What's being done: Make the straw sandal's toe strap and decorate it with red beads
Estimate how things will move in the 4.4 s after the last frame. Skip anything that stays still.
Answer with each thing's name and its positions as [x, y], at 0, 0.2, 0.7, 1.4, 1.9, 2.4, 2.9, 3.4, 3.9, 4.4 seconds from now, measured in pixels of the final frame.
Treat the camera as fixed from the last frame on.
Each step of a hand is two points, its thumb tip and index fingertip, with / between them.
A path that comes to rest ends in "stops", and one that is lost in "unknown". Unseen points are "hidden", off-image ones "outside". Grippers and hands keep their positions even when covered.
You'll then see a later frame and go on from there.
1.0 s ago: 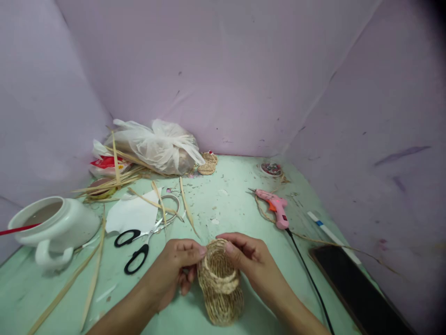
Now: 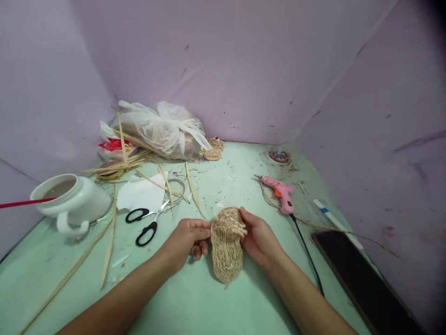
left hand: [215, 232]/[218, 234] [215, 233]/[217, 235] [212, 235]/[212, 227] [208, 235]/[208, 228] [211, 230]/[214, 232] [208, 231]/[211, 236] [207, 223]/[213, 223] [207, 225]/[213, 228] [206, 224]/[213, 227] [203, 219]/[217, 216]
right hand: [237, 207]/[232, 212] [239, 207]/[232, 210] [241, 207]/[233, 210] [234, 235]/[235, 204] [221, 233]/[232, 205] stops

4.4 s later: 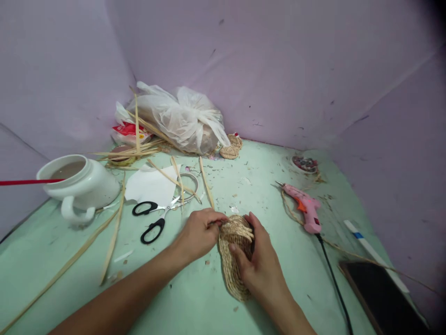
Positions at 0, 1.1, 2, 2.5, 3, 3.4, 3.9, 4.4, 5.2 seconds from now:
clear plastic cup of beads: [305, 160] [305, 160] [307, 157] [304, 157] [301, 217] [237, 220] [224, 178] [217, 182] [210, 185]
black-handled scissors: [160, 213] [160, 213] [160, 213] [160, 213] [136, 211] [145, 200] stops
white paper piece: [151, 185] [151, 185] [151, 185] [151, 185] [139, 173] [144, 168] stops
flat straw strip: [206, 183] [206, 183] [206, 183] [206, 183] [189, 171] [186, 173] stops
left hand: [216, 224]/[231, 223] [212, 205]/[209, 202] [206, 199]/[204, 200] [211, 204]/[221, 199] [190, 192]/[196, 190] [194, 209]/[223, 204] [213, 211]/[203, 167] unknown
right hand: [236, 244]/[248, 215] [365, 228]/[362, 253] [328, 133]/[329, 129] [316, 155]/[317, 155] [322, 219]/[318, 221] [334, 239]/[304, 249] [230, 174]/[223, 188] [273, 162]/[263, 161] [282, 161]/[281, 159]

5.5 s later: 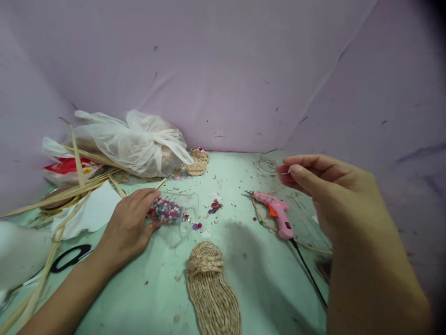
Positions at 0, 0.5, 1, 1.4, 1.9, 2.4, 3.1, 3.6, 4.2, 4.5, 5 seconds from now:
pink hot glue gun: [277, 209] [277, 209] [277, 209] [277, 209] [277, 209] [277, 209] [277, 209] [278, 195] [261, 236] [262, 237] [285, 246]
small red bead: hidden [199, 226] [199, 226] [199, 226] hidden hidden [189, 291] [180, 257] hidden hidden hidden
braided straw cord: [307, 248] [307, 248] [307, 248] [307, 248] [307, 248] [307, 248] [307, 248] [307, 248] [243, 264] [244, 256] [243, 270]
left hand: [157, 218]/[162, 194] [127, 214]/[134, 180] [182, 264]/[193, 249] [181, 266]/[191, 255] [173, 270]/[187, 267] [178, 263]/[188, 263] [185, 290]/[189, 293] [179, 261]/[179, 259] [179, 260]/[177, 258] [179, 261]/[176, 257] [180, 261]/[180, 260]
right hand: [288, 167]/[284, 165] [271, 217]/[266, 220] [275, 256]/[266, 258] [281, 239]/[270, 226] [203, 227]/[195, 227] [219, 255]/[217, 251] [258, 257]/[260, 249] [277, 211]/[278, 210] [262, 264]/[252, 240] [261, 267]/[255, 233] [279, 274]/[272, 251]

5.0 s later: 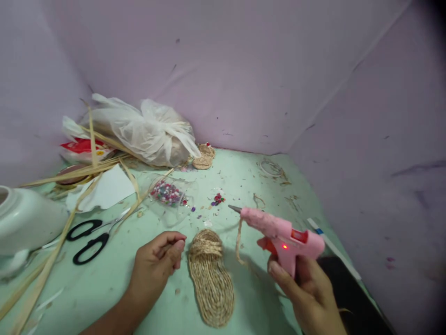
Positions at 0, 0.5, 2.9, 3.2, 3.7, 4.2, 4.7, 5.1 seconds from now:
pink hot glue gun: [282, 238] hidden [273, 257] [271, 257] [269, 256] [269, 257] [271, 257] [281, 260]
braided straw cord: [241, 256] hidden [249, 191] stops

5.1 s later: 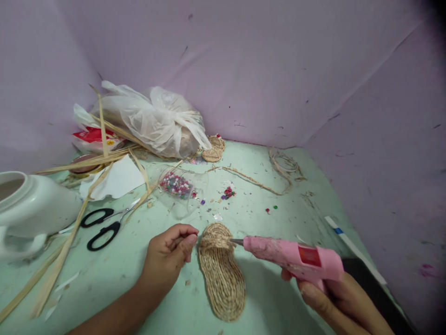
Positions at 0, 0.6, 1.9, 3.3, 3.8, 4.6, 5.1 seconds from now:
pink hot glue gun: [298, 259] [292, 259] [286, 261] hidden [302, 231] [282, 216] [282, 216]
small red bead: hidden hidden hidden hidden hidden [206, 266] [219, 297]
left hand: [197, 236]/[197, 236] [197, 236]/[197, 237] [197, 236]/[197, 236] [197, 236]/[198, 236] [198, 237]/[197, 237] [209, 260]/[210, 267] [225, 291]/[218, 302]
right hand: [300, 285]/[288, 263] [298, 289]/[285, 260] [290, 290]/[277, 258] unknown

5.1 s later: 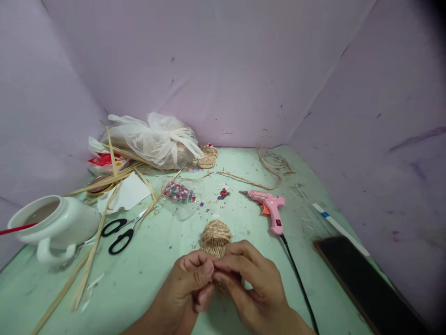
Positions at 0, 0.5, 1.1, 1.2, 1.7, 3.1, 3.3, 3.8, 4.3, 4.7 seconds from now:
left hand: [216, 260]/[215, 274] [215, 260]/[212, 282] [217, 262]/[210, 289] [217, 264]/[210, 289] [219, 267]/[220, 286] [219, 267]/[216, 277] [216, 271]/[218, 267] [214, 268]/[219, 270] [221, 268]/[217, 272] [220, 267]/[217, 271]
right hand: [223, 271]/[210, 265] [221, 269]/[210, 266] [216, 274]/[209, 267] [216, 277]/[211, 270] [215, 279]/[214, 270] [220, 272]/[216, 268] [219, 267]/[215, 269] [218, 271]/[211, 275] [216, 274]/[220, 278] [221, 274]/[215, 267]

